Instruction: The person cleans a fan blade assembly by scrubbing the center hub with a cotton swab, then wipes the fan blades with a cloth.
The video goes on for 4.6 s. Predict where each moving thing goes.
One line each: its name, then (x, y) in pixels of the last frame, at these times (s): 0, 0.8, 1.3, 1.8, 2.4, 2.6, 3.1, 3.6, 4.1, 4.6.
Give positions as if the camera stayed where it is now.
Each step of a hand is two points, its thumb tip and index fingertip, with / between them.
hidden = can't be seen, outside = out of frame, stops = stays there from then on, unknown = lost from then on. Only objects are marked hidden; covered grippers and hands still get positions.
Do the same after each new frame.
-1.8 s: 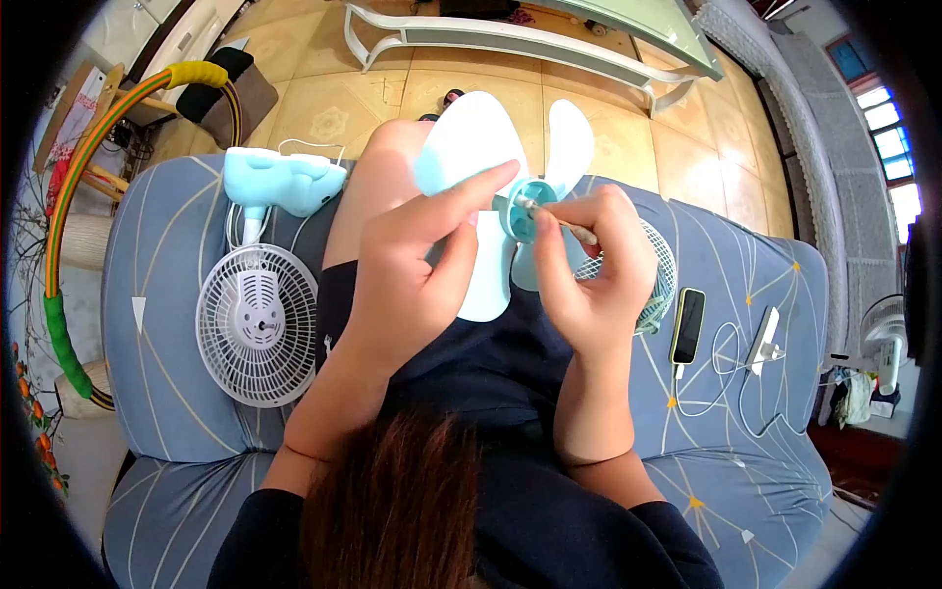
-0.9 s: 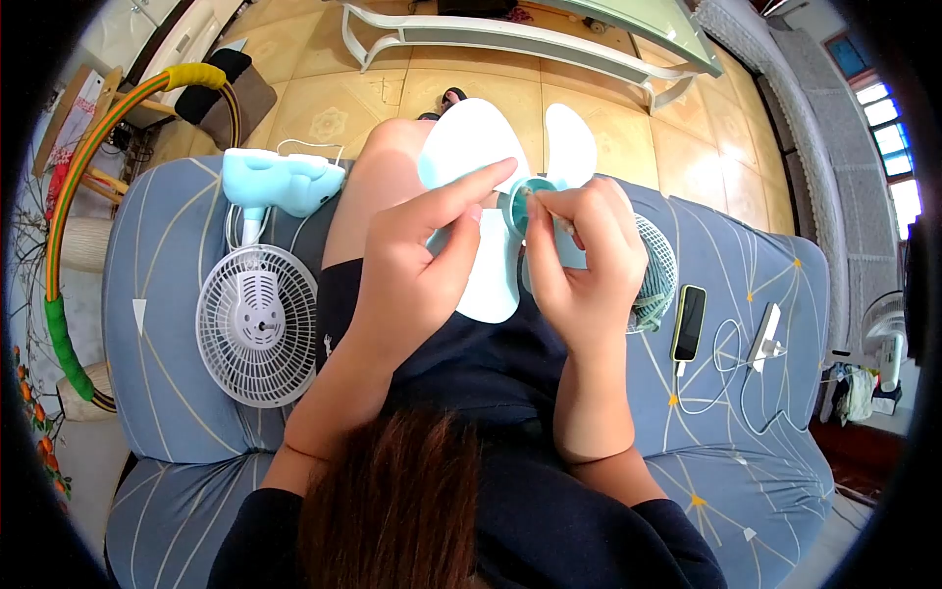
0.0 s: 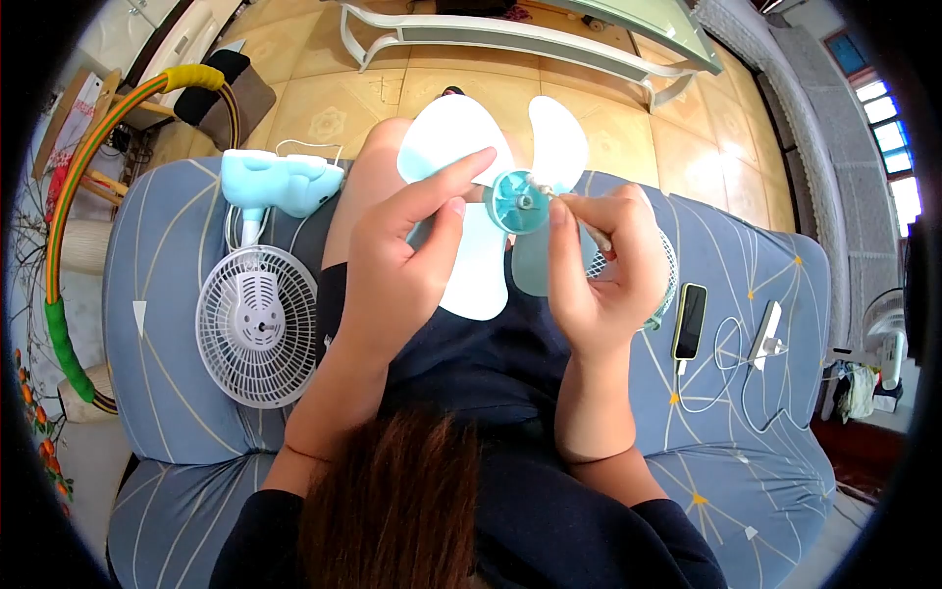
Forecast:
cotton swab: (575, 218) (548, 216) (570, 217) (570, 213) (562, 207) (574, 208) (569, 209) (553, 209) (553, 209) (562, 210)
left hand: (462, 208)/(487, 159) (460, 208)/(489, 161) (456, 205)/(489, 158) (469, 203)/(497, 153) (471, 203)/(503, 152) (459, 200)/(488, 152) (466, 203)/(495, 155) stops
right hand: (549, 212)/(561, 216) (528, 219)/(541, 218) (547, 215)/(561, 216) (548, 207)/(560, 208) (540, 204)/(554, 209) (546, 205)/(559, 210) (545, 205)/(558, 211) (537, 208)/(548, 214) stops

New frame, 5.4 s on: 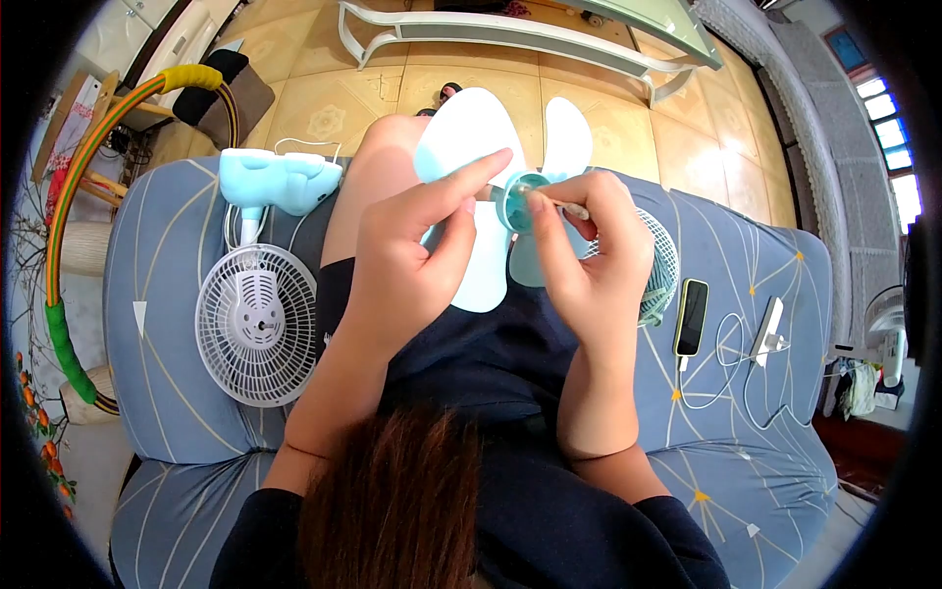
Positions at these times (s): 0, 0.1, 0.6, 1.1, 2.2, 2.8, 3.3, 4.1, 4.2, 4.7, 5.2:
right hand: (532, 208)/(548, 214) (536, 202)/(552, 209) (528, 212)/(544, 222) (530, 209)/(545, 215) (526, 211)/(538, 215) (534, 204)/(543, 205) (527, 206)/(533, 204) (526, 202)/(535, 200) (529, 206)/(538, 201) (541, 201)/(545, 199) (529, 207)/(533, 203)

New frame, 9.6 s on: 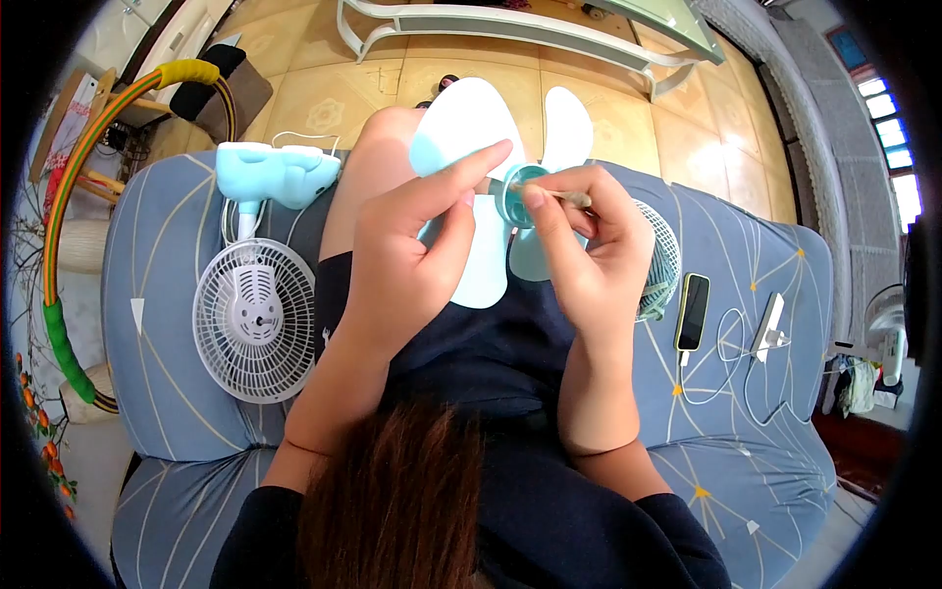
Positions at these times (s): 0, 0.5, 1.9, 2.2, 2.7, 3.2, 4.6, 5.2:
cotton swab: (555, 193) (559, 200) (538, 199) (539, 203) (541, 197) (539, 198) (532, 203) (528, 205)
left hand: (466, 197)/(501, 149) (454, 191)/(483, 144) (459, 193)/(495, 141) (461, 190)/(497, 138) (459, 191)/(495, 139) (454, 191)/(489, 140) (454, 191)/(489, 139) (452, 189)/(481, 140)
right hand: (530, 193)/(535, 187) (544, 203)/(549, 201) (515, 209)/(525, 202) (517, 210)/(528, 206) (522, 201)/(530, 197) (517, 203)/(524, 203) (521, 205)/(520, 200) (516, 207)/(516, 201)

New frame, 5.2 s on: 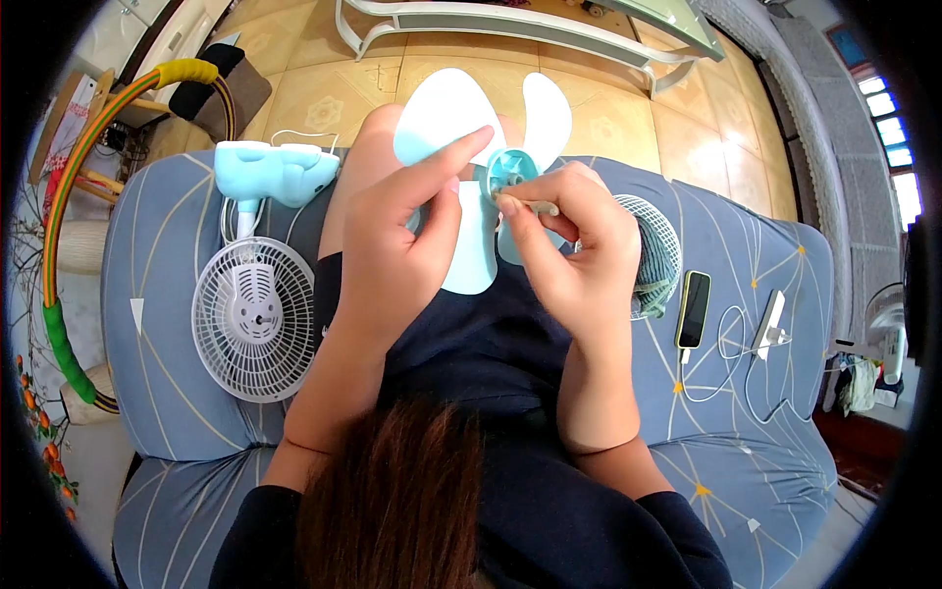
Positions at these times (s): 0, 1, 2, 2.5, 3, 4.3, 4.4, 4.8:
cotton swab: (527, 202) (536, 198) (549, 204) (537, 212) (579, 205) (561, 186) stops
left hand: (451, 186)/(480, 137) (451, 192)/(488, 141) (443, 180)/(474, 133) (437, 175)/(467, 126) (424, 172)/(449, 121) (438, 180)/(466, 127) (440, 179)/(464, 126) (438, 189)/(473, 134)
right hand: (515, 204)/(515, 198) (518, 202)/(522, 197) (533, 201)/(539, 200) (521, 205)/(527, 204) (560, 207)/(575, 213) (550, 185)/(556, 188) (554, 181)/(561, 185) (540, 194)/(553, 196)

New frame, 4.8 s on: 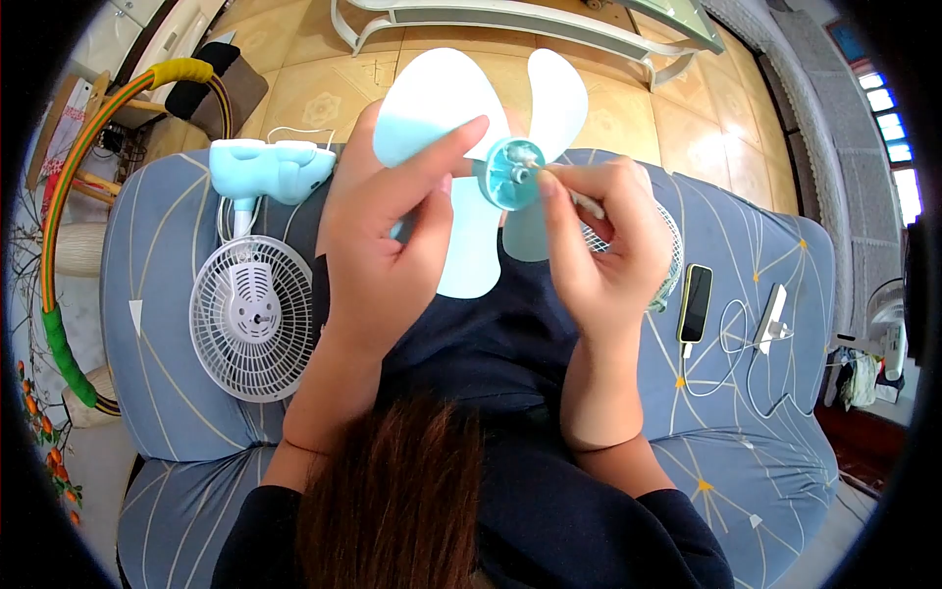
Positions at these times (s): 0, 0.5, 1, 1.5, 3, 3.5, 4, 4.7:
cotton swab: (559, 186) (576, 186) (581, 187) (574, 185) (567, 192) (554, 191) (562, 194) (566, 191)
left hand: (434, 184)/(469, 128) (428, 192)/(474, 133) (431, 204)/(487, 139) (443, 208)/(505, 145) (436, 190)/(487, 139) (439, 188)/(486, 136) (435, 181)/(473, 130) (437, 172)/(473, 123)
right hand: (538, 188)/(552, 191) (554, 185)/(572, 199) (561, 185)/(576, 195) (549, 186)/(563, 194) (548, 193)/(558, 198) (530, 196)/(546, 203) (551, 190)/(562, 196) (552, 188)/(563, 193)

